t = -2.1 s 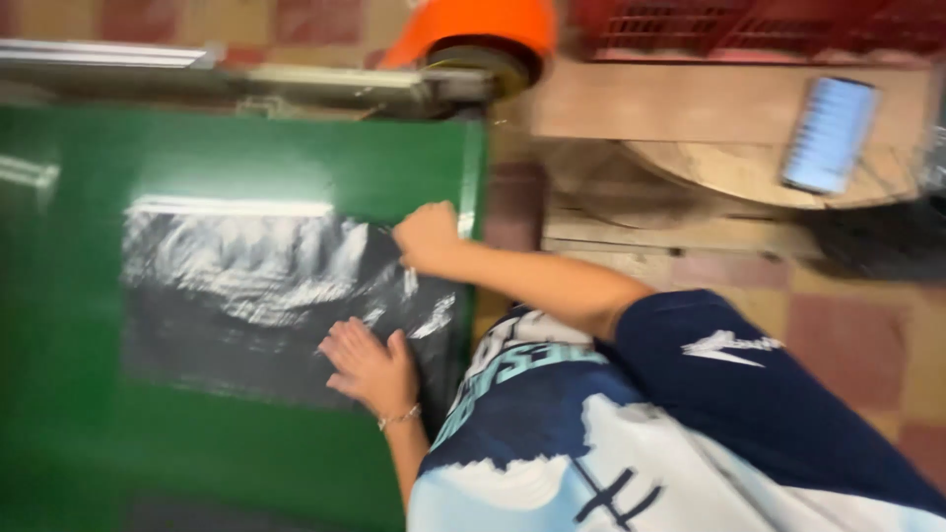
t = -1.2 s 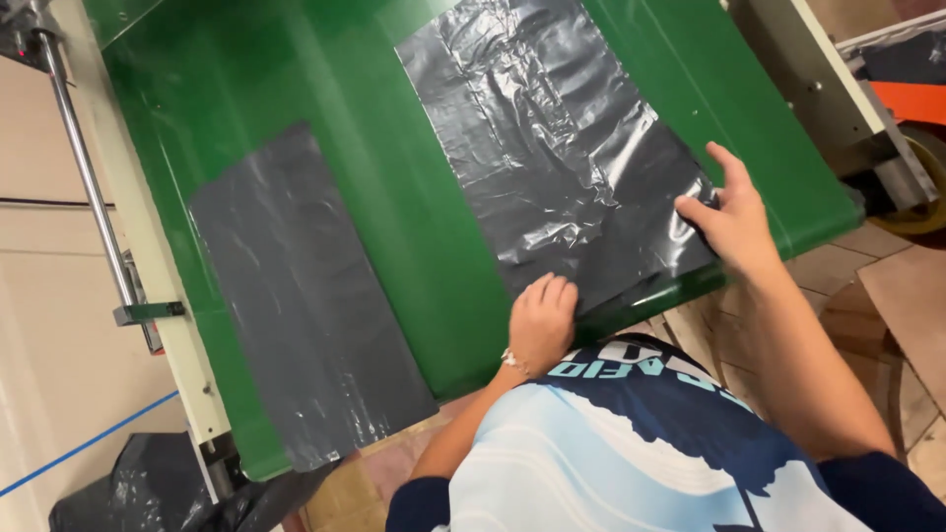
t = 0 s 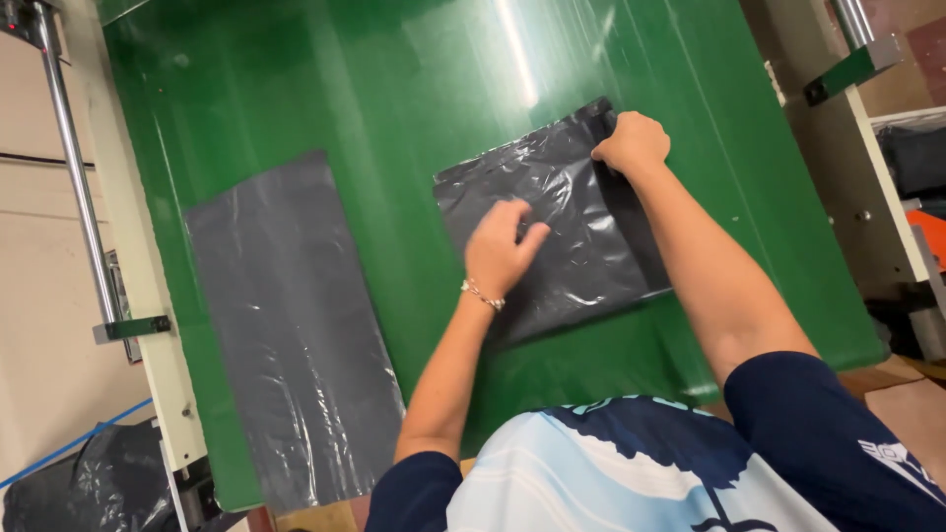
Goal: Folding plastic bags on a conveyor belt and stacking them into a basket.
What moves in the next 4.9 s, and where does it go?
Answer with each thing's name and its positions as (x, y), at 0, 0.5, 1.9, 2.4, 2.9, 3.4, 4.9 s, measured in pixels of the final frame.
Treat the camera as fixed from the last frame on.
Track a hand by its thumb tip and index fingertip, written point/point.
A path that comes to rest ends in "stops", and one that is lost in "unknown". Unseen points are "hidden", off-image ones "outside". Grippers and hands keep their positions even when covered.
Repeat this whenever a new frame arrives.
black plastic bag: (554, 225) (570, 271) (611, 287) (609, 295) (528, 319) stops
black plastic bag: (293, 334) (293, 334) (293, 334) (293, 334) (304, 332) (299, 267) (302, 234)
left hand: (540, 218)/(524, 205) (429, 253)/(477, 247) (549, 275)/(564, 303) (571, 303)/(540, 279) (320, 485)/(306, 464) (177, 318)/(176, 312) (232, 339)/(224, 328)
right hand: (595, 157)/(620, 137) (645, 260)/(640, 258) (619, 334)/(613, 336) (661, 329)/(668, 312) (389, 491)/(361, 464) (323, 278)/(320, 270) (342, 317)/(356, 312)

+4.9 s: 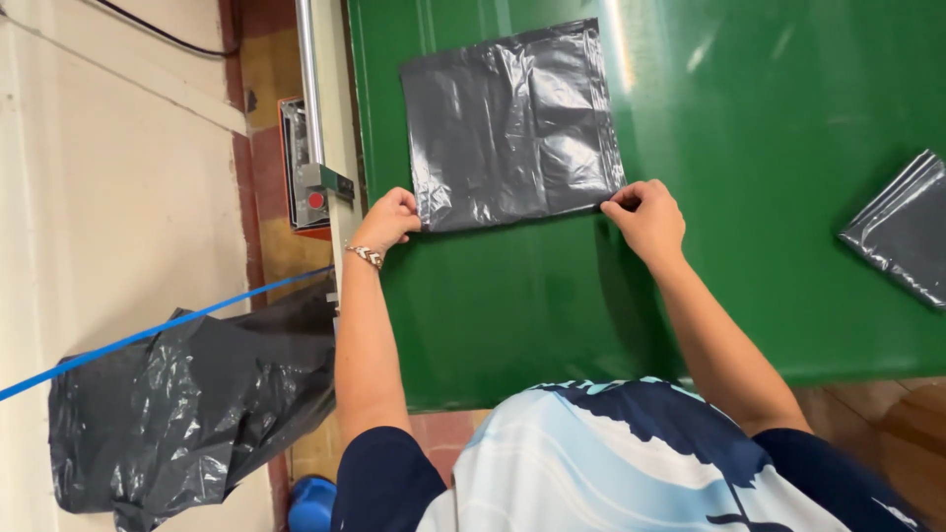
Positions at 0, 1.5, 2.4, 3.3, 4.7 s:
black plastic bag: (511, 127) (508, 130) (515, 148) (511, 203) (554, 206)
left hand: (421, 224)/(412, 210) (446, 212)/(423, 199) (480, 119)/(492, 115) (430, 228)/(422, 202) (544, 179)/(540, 172)
right hand: (602, 209)/(616, 207) (614, 198)/(618, 200) (558, 62)/(567, 39) (591, 230)/(571, 224) (581, 231)/(576, 228)

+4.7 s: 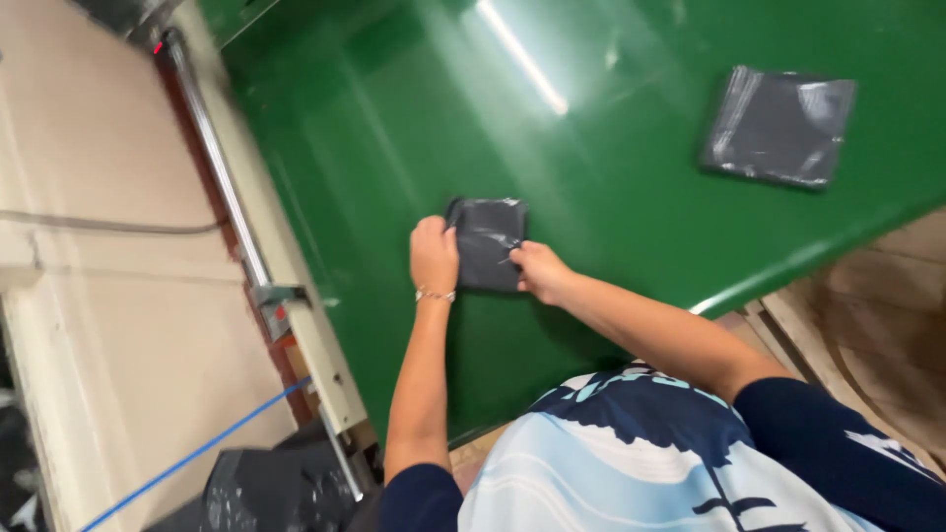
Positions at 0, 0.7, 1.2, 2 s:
black plastic bag: (779, 127) hidden hidden outside
black plastic bag: (488, 244) (784, 123) (798, 107) outside
left hand: (452, 229)/(445, 224) (742, 92)/(722, 97) (750, 99)/(722, 99) outside
right hand: (512, 256)/(508, 255) (822, 132)/(855, 77) (760, 160)/(789, 103) outside

